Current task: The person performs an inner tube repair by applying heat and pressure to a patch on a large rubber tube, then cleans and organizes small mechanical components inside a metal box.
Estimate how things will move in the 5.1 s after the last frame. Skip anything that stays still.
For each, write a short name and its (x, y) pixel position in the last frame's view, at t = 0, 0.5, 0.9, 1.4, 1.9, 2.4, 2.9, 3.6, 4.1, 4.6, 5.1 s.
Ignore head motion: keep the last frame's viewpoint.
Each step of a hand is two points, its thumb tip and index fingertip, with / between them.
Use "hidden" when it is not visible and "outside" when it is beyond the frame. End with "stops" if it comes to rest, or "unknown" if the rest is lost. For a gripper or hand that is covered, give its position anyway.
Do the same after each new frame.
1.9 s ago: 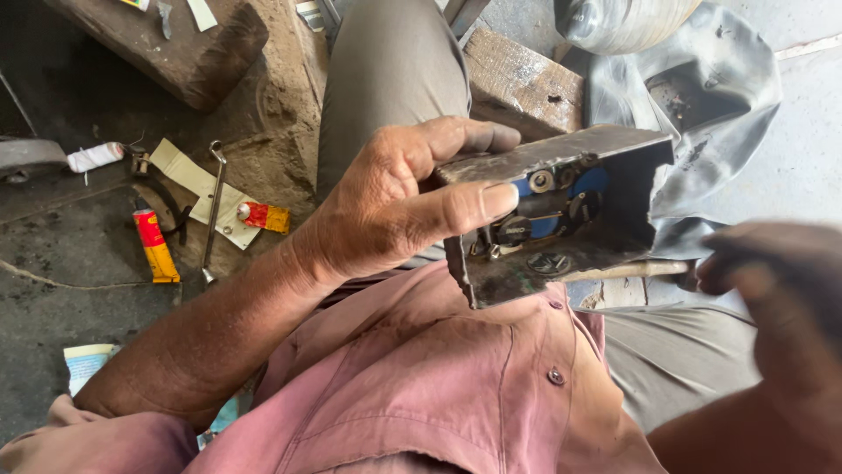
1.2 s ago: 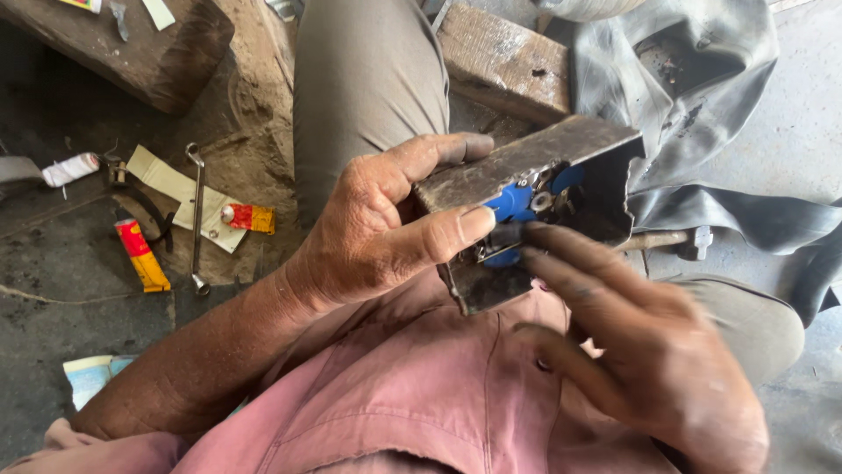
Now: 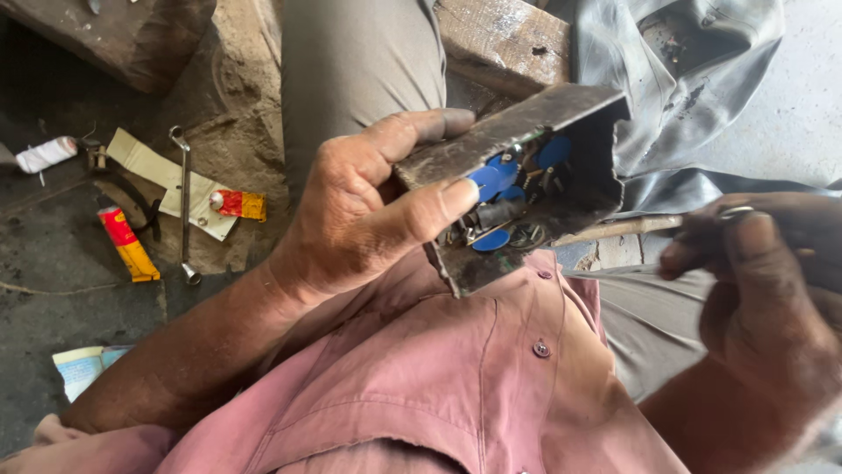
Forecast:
rectangular metal parts box: (513, 187) (507, 181) (506, 175) (515, 186) (537, 211) (538, 212) (538, 212) (530, 199) (532, 194) (515, 195) (500, 190)
small metal washer: (738, 211) (649, 216) (638, 215) hidden hidden hidden hidden hidden hidden hidden hidden
small metal ring: hidden hidden hidden hidden hidden hidden hidden (591, 182) (646, 202) (553, 230) hidden
left hand: (462, 198)/(474, 131) (454, 184)/(461, 127) (450, 180)/(457, 125) (462, 197)/(467, 139) (490, 229)/(496, 162) (496, 234)/(497, 160) (501, 239)/(502, 164) (485, 204)/(489, 150) (483, 207)/(491, 144) (476, 211)/(478, 147) (467, 208)/(474, 149)
right hand: (724, 228)/(709, 219) (670, 222)/(668, 212) (672, 228)/(667, 217) (590, 244)/(614, 222) (576, 193)/(592, 156) (572, 193)/(586, 156) (571, 201)/(582, 147) (595, 212)/(608, 202) (639, 215)/(663, 208) (568, 233)/(580, 235) (527, 224)/(521, 203)

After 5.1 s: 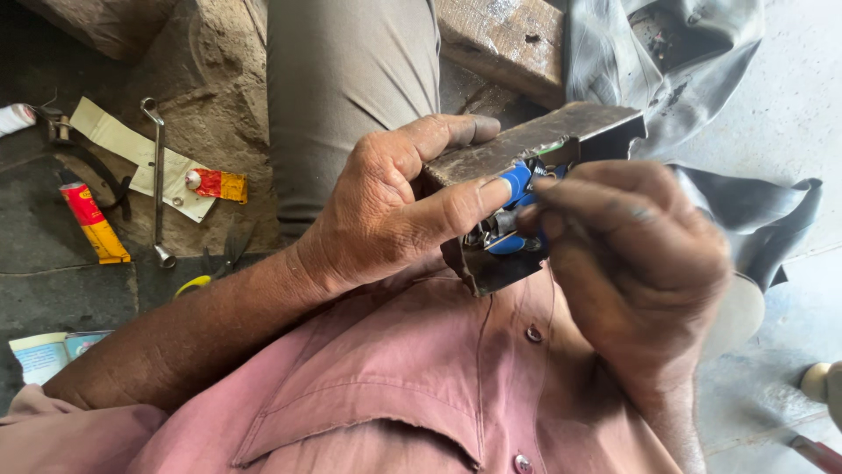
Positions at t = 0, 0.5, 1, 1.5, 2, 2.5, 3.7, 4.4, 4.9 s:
rectangular metal parts box: (526, 182) (495, 192) (506, 199) (515, 179) (487, 193) (109, 67) (176, 169) (129, 195) (129, 195)
small metal valve nut: hidden hidden hidden (640, 222) (640, 219) hidden (562, 207) (583, 125) (569, 139)
left hand: (494, 198)/(498, 133) (493, 203)/(496, 129) (497, 211)/(501, 140) (475, 187)/(477, 119) (452, 198)/(458, 136) (35, 61)/(80, 38) (119, 182)/(123, 156) (584, 209)/(586, 182) (587, 135)/(572, 128)
right hand: (551, 221)/(551, 198) (669, 207)/(658, 193) (545, 189)/(567, 192) (666, 225)/(653, 216) (685, 228)/(660, 229) (696, 184)/(690, 193) (598, 171)/(568, 154) (768, 132)/(596, 82) (605, 148)/(578, 123)

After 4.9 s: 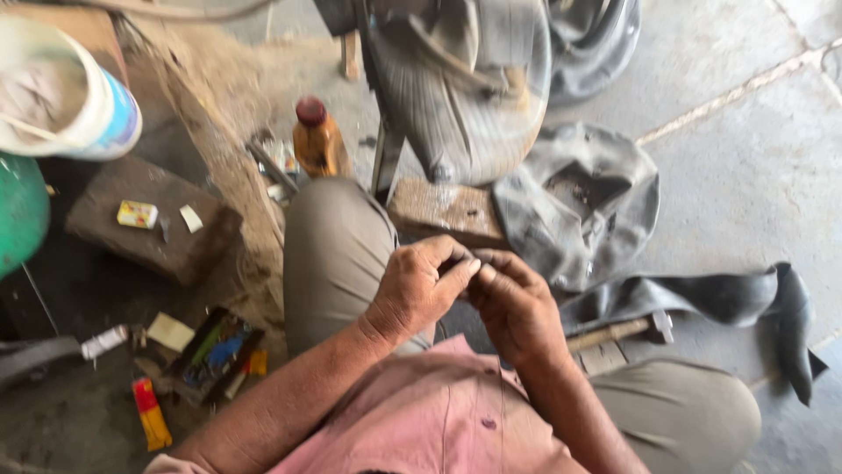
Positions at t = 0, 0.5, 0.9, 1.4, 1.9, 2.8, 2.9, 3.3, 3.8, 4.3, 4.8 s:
small metal valve nut: (476, 266) (487, 248) (491, 184) (497, 107) (495, 99) (494, 102) (494, 102) (494, 102) (497, 101) (495, 96) (493, 91)
large grey inner tube with valve stem: (460, 86) (460, 86) (470, 73) (470, 73) (470, 80) (470, 84) (472, 85) (484, 98) (484, 102) (477, 102) (475, 89)
left hand: (474, 264)/(466, 261) (491, 166)/(481, 160) (485, 117)/(483, 91) (488, 121)/(491, 88) (491, 121)/(493, 87) (488, 123)/(493, 78) (489, 122)/(492, 73) (496, 128)/(496, 84) (497, 129)/(495, 83) (485, 133)/(486, 97) (493, 112)/(474, 88)
right hand: (493, 268)/(474, 255) (499, 252)/(495, 242) (524, 156)/(522, 146) (508, 101)/(508, 90) (502, 96)/(504, 88) (521, 122)/(520, 102) (527, 133)/(524, 110) (522, 144)/(518, 131) (508, 110)/(515, 105) (498, 92)/(511, 98) (528, 115)/(523, 106)

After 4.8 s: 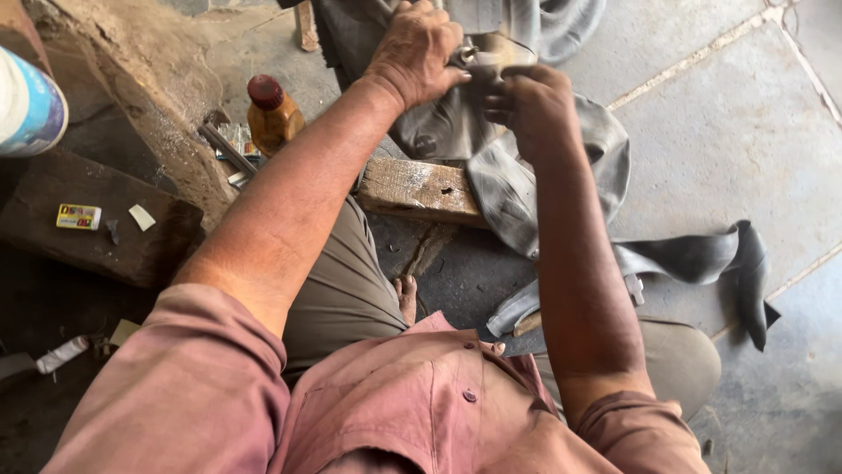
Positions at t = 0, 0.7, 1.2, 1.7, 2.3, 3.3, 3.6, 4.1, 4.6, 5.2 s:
large grey inner tube with valve stem: (447, 53) (450, 30) (443, 35) (445, 34) (446, 35) (447, 38) (447, 36) (444, 35) (445, 41) (444, 43)
right hand: (506, 79)/(500, 69) (486, 56)/(487, 48) (473, 58)/(480, 54) (474, 52)/(472, 40) (469, 50)/(481, 50) (505, 54)/(505, 47) (468, 42)/(487, 60) (464, 56)/(468, 43) (500, 46)/(502, 49) (474, 57)/(479, 54)

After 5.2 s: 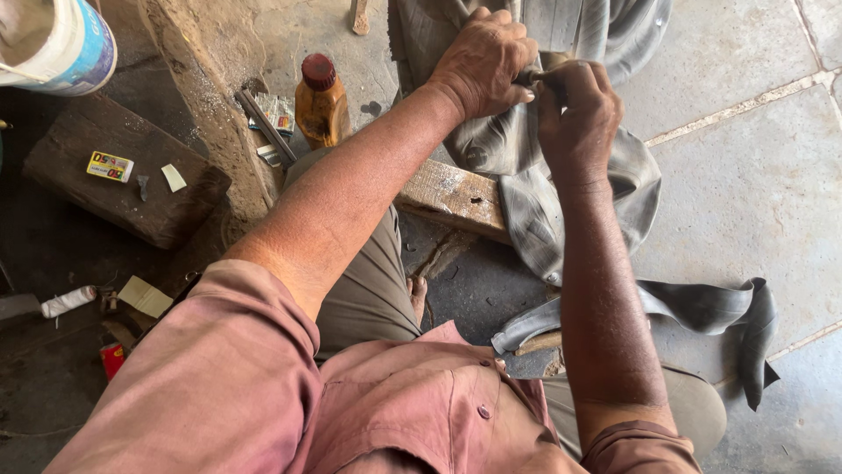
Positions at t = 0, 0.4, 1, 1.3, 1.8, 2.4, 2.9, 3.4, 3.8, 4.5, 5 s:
right hand: (544, 82)/(550, 79) (539, 79)/(542, 61) (538, 78)/(544, 64) (536, 66)/(552, 71) (536, 76)/(550, 65) (530, 73)/(551, 62) (531, 81)/(550, 70) (531, 73)/(550, 69) (529, 72)/(550, 70) (525, 74)/(549, 74) (529, 74)/(554, 79)

